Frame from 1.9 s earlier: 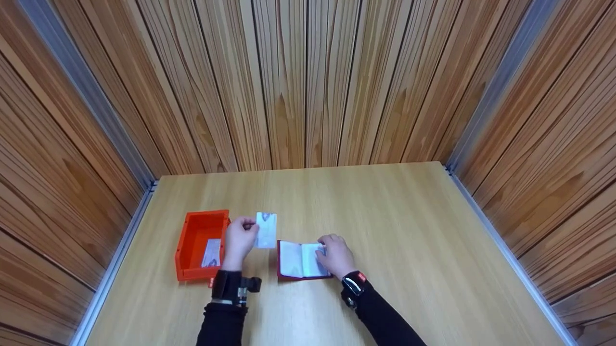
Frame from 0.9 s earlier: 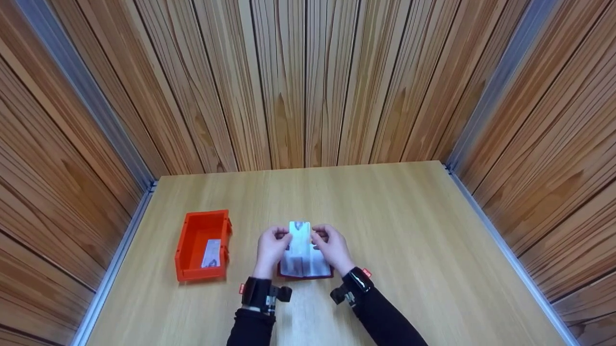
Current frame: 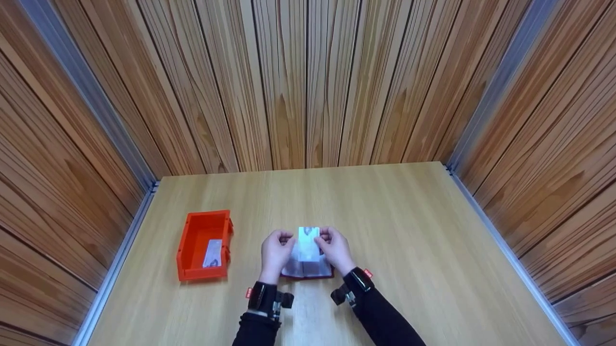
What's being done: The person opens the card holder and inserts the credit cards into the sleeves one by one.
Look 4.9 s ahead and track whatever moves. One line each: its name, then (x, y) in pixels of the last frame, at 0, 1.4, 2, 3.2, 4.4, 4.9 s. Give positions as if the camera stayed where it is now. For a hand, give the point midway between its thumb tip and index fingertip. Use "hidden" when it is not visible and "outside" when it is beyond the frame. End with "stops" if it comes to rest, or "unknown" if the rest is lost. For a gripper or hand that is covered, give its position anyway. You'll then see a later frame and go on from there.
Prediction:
white credit card: (308, 244) (310, 252) (308, 255) (306, 257) (300, 259) (295, 261)
left hand: (297, 238) (283, 256) stops
right hand: (321, 237) (322, 243) (320, 246) (317, 248) (312, 253) (307, 254)

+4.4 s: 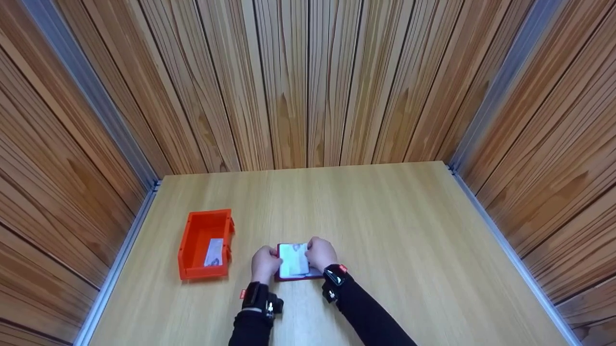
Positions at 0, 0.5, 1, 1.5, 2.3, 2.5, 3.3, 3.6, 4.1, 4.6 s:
right hand: (313, 252) (308, 254) (307, 255) (310, 249) (325, 242) (325, 244) stops

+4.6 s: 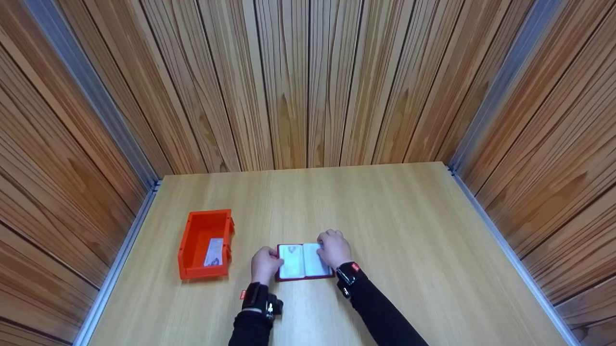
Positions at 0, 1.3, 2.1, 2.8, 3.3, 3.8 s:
right hand: (323, 247) (320, 251) (321, 250) (303, 249) (301, 253) (300, 257)

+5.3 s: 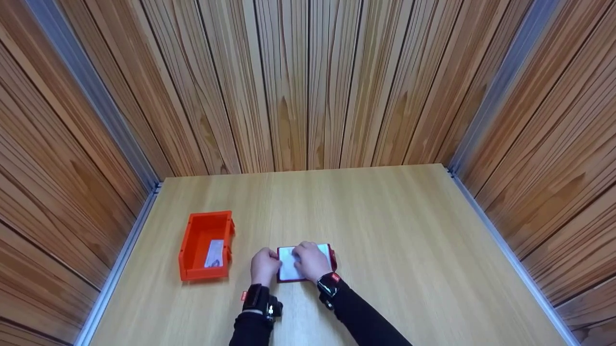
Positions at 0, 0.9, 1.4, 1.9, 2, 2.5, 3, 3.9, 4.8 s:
left hand: (282, 261) (282, 262) (282, 262) (282, 262) (282, 262) (278, 249) (247, 233) (211, 242) (217, 255)
right hand: (300, 260) (317, 248) (323, 251) stops

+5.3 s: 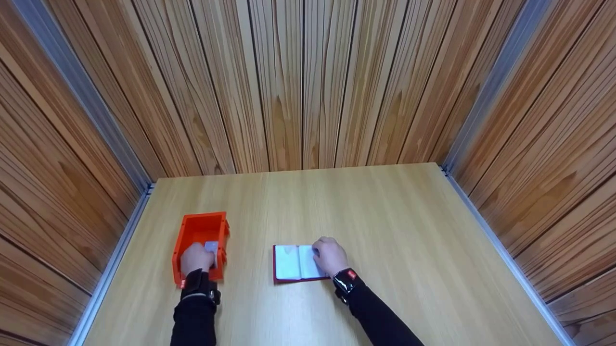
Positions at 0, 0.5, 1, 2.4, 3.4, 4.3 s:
white credit card: (213, 253) (212, 252) (212, 252) (211, 249) (215, 221) (259, 230)
left hand: (212, 258) (213, 256) (213, 257) (210, 246) (212, 219) (255, 226)

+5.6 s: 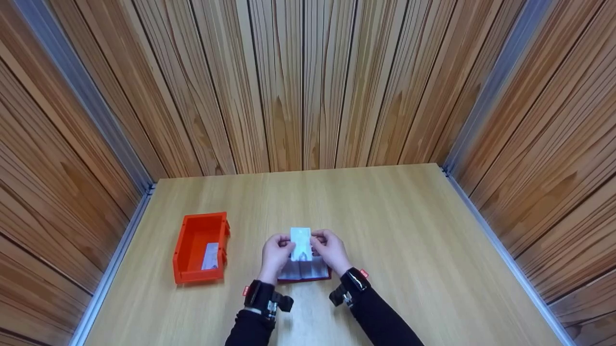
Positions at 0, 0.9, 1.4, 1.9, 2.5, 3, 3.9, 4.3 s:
white credit card: (300, 244) (306, 247) (307, 249) (308, 250) (306, 251) (304, 257) (299, 260) (293, 262)
left hand: (297, 243) (286, 245) (280, 254) stops
right hand: (316, 238) (318, 244) (321, 244) (321, 245) (319, 247) (318, 253) (310, 256) (306, 258)

